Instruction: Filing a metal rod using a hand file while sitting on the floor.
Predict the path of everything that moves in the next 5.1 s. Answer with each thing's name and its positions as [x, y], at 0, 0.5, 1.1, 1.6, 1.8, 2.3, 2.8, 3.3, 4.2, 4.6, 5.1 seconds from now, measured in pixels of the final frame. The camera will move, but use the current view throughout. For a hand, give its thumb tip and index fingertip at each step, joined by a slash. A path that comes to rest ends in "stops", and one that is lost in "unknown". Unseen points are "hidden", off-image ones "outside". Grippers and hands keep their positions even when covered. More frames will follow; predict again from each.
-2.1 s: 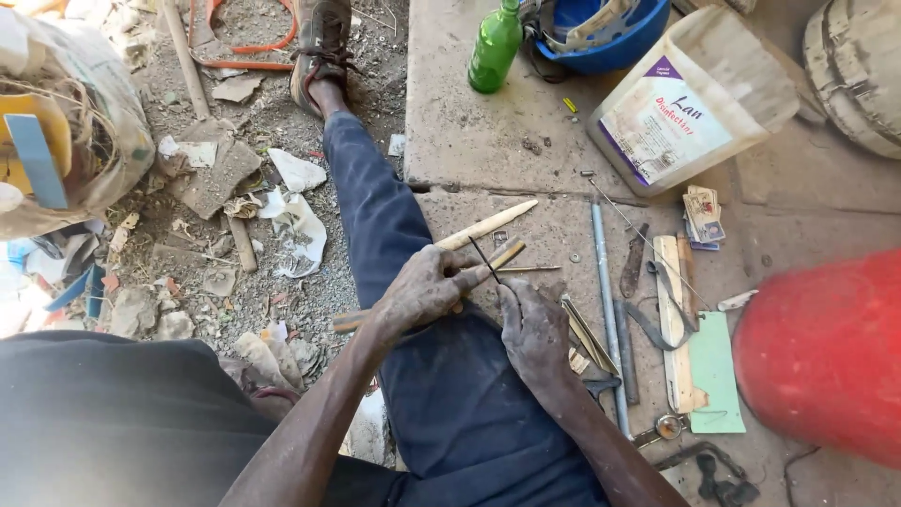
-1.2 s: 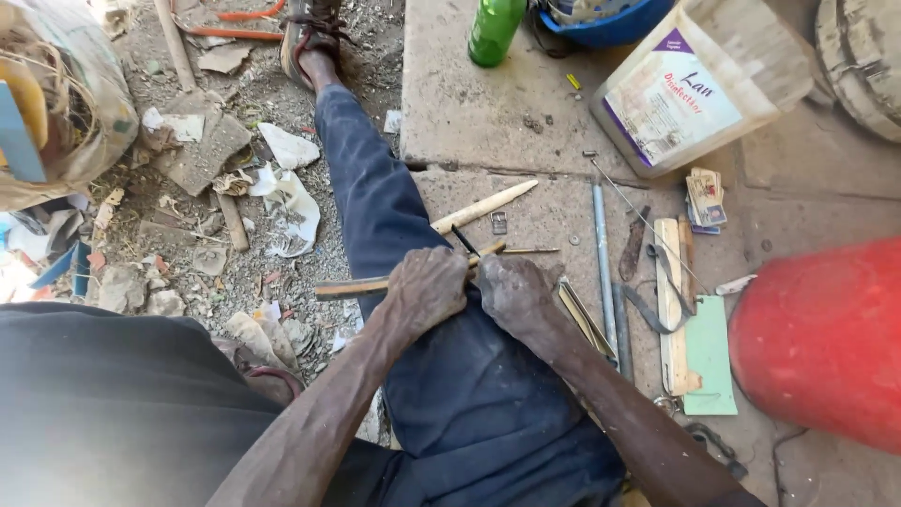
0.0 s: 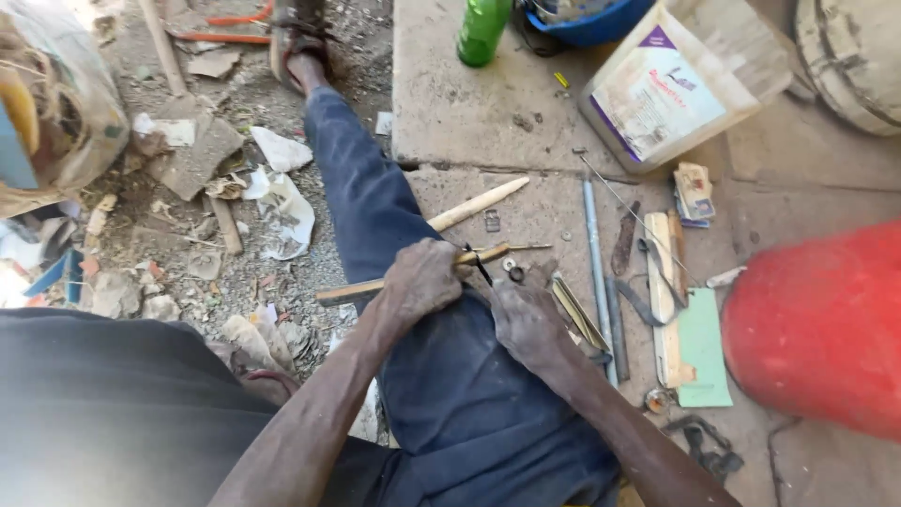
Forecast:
grey hose with yellow stripes: [412, 277] [407, 278] [408, 274] [419, 276] [418, 280] [417, 273] [408, 260] [469, 266] [459, 243] [455, 250] [436, 306]
short hacksaw blade: [483, 270] [461, 245] [465, 243] [483, 258] [472, 245] [476, 255] [526, 303] [554, 173] [509, 233] [487, 222] [485, 247]
left hand: [456, 272]/[451, 279] [457, 270]/[447, 272] [455, 271]/[447, 272] [465, 272]/[454, 277] [467, 267]/[456, 274] [464, 267]/[459, 274] [456, 250]/[450, 259] [520, 270]/[515, 279] [487, 237]/[481, 252] [485, 239]/[479, 255] [467, 247]/[470, 275]
right hand: [483, 291]/[499, 306] [468, 264]/[476, 275] [469, 270]/[479, 277] [487, 284]/[495, 296] [487, 275]/[488, 282] [482, 285]/[486, 296] [536, 326]/[542, 337] [559, 201]/[536, 212] [516, 253]/[517, 254] [497, 260]/[504, 266] [493, 278]/[492, 286]

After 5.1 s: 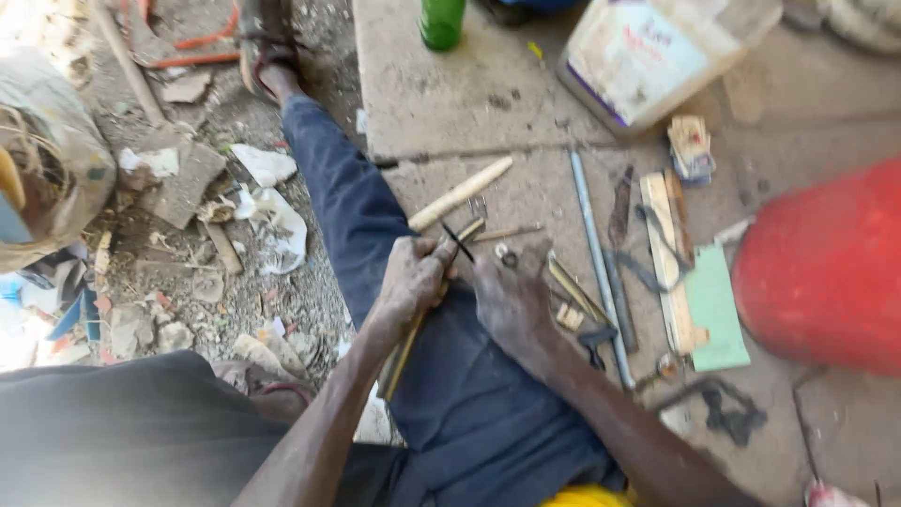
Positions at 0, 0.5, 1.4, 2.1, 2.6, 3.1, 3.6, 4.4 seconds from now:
grey hose with yellow stripes: [417, 313] [406, 308] [405, 306] [413, 338] [418, 349] [399, 352] [374, 360] [410, 303]
short hacksaw blade: [460, 245] [452, 248] [442, 238] [441, 199] [480, 253] [482, 246] [481, 255] [518, 207]
left hand: [442, 249]/[448, 276] [441, 259]/[447, 281] [440, 254]/[443, 280] [457, 254]/[464, 275] [518, 323]/[508, 330] [514, 340]/[508, 318] [495, 341]/[481, 337] [526, 278]/[501, 283]
right hand: [472, 276]/[473, 284] [477, 290]/[471, 290] [462, 272]/[461, 277] [462, 234]/[462, 230] [500, 280]/[498, 295] [501, 284]/[504, 275] [486, 304]/[505, 304] [522, 223]/[506, 240]

